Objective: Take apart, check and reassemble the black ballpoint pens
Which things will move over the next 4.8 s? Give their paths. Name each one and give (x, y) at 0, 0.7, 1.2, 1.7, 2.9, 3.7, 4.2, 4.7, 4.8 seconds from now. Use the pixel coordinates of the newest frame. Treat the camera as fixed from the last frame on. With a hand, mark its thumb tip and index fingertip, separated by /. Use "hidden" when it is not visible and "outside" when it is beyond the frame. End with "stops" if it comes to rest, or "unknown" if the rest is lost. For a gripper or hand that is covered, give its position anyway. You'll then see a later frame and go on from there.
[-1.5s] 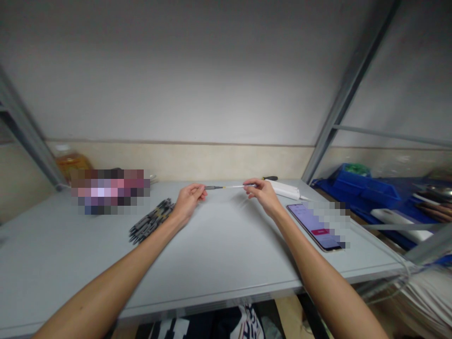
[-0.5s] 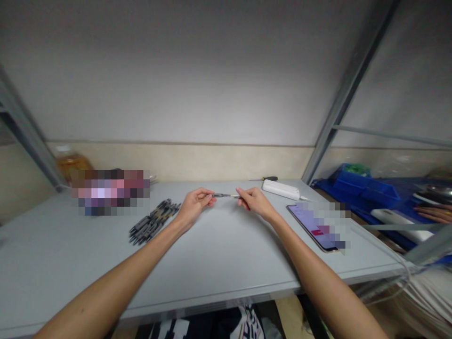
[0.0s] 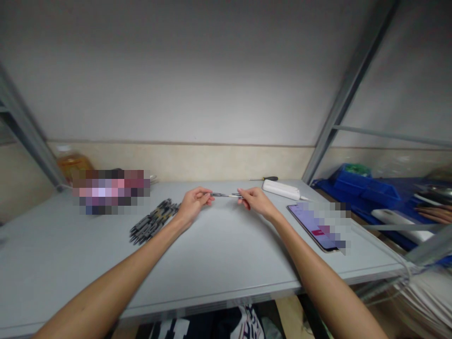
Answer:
black ballpoint pen: (227, 195) (226, 192) (227, 192) (227, 192) (230, 196) (261, 201) stops
left hand: (213, 194)/(211, 193) (212, 193)/(210, 192) (211, 192)/(209, 192) (211, 191)/(209, 193) (211, 196)/(214, 196) (228, 221)/(227, 219) (226, 220)/(226, 223) stops
right hand: (237, 188)/(239, 205) (236, 193)/(236, 190) (237, 192)/(237, 193) (235, 195)/(235, 190) (240, 194)/(240, 202) (264, 177)/(270, 190) stops

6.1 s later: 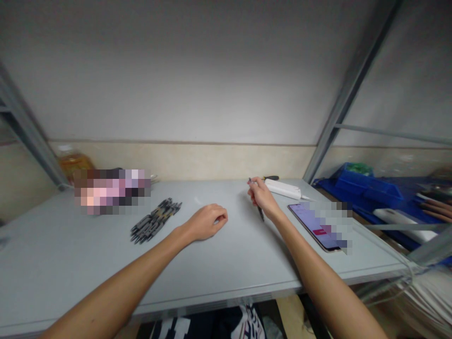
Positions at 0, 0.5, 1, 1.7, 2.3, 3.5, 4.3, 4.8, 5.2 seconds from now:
black ballpoint pen: (257, 202) (262, 203) hidden hidden hidden hidden (297, 221) stops
left hand: (225, 219)/(226, 224) (226, 219)/(226, 225) (225, 220)/(225, 224) (226, 220)/(225, 224) (225, 221)/(225, 225) (194, 210)/(199, 204) (189, 204)/(193, 203) (187, 203)/(191, 202) (200, 207)/(208, 204)
right hand: (249, 183)/(250, 184) (261, 207)/(258, 203) (273, 203)/(273, 197) (268, 207)/(266, 204) (268, 210)/(267, 206) (263, 208)/(269, 206) (255, 207)/(259, 204) (252, 208)/(257, 205) (248, 209)/(250, 206)

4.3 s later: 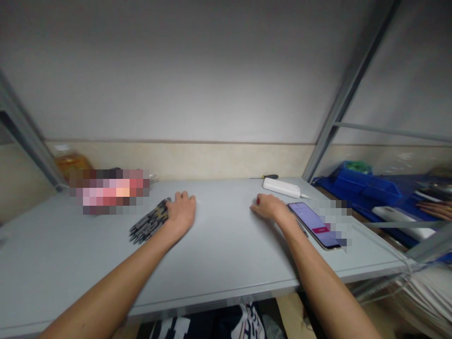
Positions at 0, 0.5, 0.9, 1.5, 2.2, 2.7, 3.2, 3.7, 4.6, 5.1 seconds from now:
black ballpoint pen: hidden hidden hidden (223, 213) (227, 197) (224, 199) (227, 208) (226, 203) (226, 196) (226, 193)
left hand: (187, 203)/(192, 203) (185, 203)/(190, 202) (199, 206)/(207, 204) (224, 215)/(226, 209) (212, 199)/(211, 199) (216, 198)/(218, 200) (225, 206)/(220, 210) (220, 200)/(220, 206) (213, 191)/(211, 193) (210, 189)/(209, 192)
right hand: (253, 206)/(258, 203) (251, 207)/(256, 204) (246, 208)/(249, 205) (228, 214)/(227, 216) (242, 193)/(244, 200) (230, 206)/(232, 202) (228, 211)/(234, 221) (229, 205)/(233, 207) (232, 195)/(235, 204) (235, 191)/(237, 203)

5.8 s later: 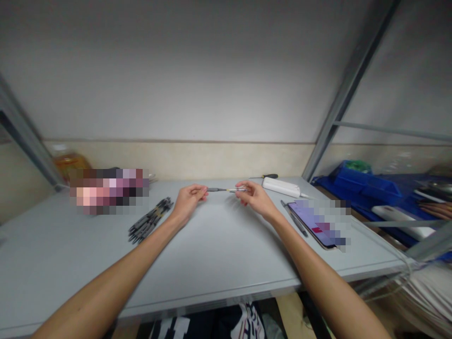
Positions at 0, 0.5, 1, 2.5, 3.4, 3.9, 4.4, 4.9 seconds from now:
left hand: (209, 188)/(207, 190) (207, 185)/(205, 199) (200, 181)/(200, 197) (210, 187)/(207, 189) (209, 188)/(206, 189) (209, 188)/(206, 192) (211, 195)/(211, 197) (217, 193)/(212, 200)
right hand: (235, 193)/(236, 188) (238, 192)/(238, 189) (241, 188)/(242, 182) (240, 182)/(238, 193) (238, 187)/(236, 191) (235, 194)/(234, 185) (240, 192)/(244, 197) (237, 190)/(235, 192)

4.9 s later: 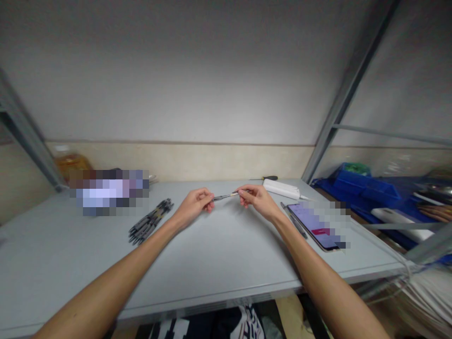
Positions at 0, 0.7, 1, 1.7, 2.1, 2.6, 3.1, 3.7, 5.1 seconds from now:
black ballpoint pen: (230, 196) (231, 196) (240, 195) (259, 204) (259, 204) (260, 203) (254, 204) (263, 203) hidden
left hand: (218, 195)/(213, 202) (217, 200)/(214, 210) (229, 212)/(229, 219) (222, 217)/(219, 223) (221, 218)/(218, 223) (220, 217)/(218, 223) (216, 210)/(214, 214) stops
right hand: (238, 192)/(236, 194) (238, 191)/(238, 195) (246, 182)/(246, 184) (265, 177)/(268, 190) (265, 176)/(267, 190) (263, 175)/(266, 191) (248, 189)/(249, 184) (268, 202)/(264, 199) (278, 205)/(273, 200)

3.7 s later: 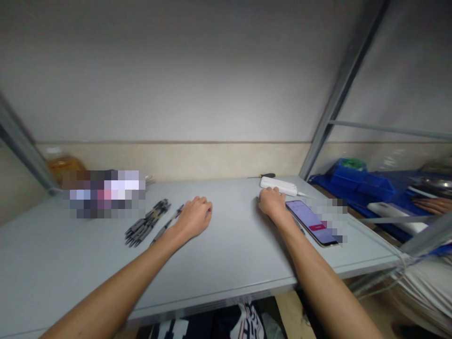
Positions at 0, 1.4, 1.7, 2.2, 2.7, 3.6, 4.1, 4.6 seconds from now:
black ballpoint pen: (259, 201) hidden hidden hidden hidden (285, 216) stops
black ballpoint pen: (167, 224) (167, 224) (167, 224) (167, 224) (167, 224) (220, 200) (222, 201) (225, 215)
left hand: (209, 211)/(210, 214) (210, 211)/(209, 215) (210, 211)/(210, 215) (210, 211)/(209, 214) (190, 210)/(194, 203) (217, 207)/(218, 203) (215, 202)/(218, 204) (221, 212)/(222, 214)
right hand: (265, 200)/(261, 196) (275, 202)/(271, 198) (274, 202)/(270, 197) (274, 202)/(270, 196) (260, 203)/(254, 200) (228, 200)/(227, 203) (226, 211)/(225, 206) (224, 221)/(232, 221)

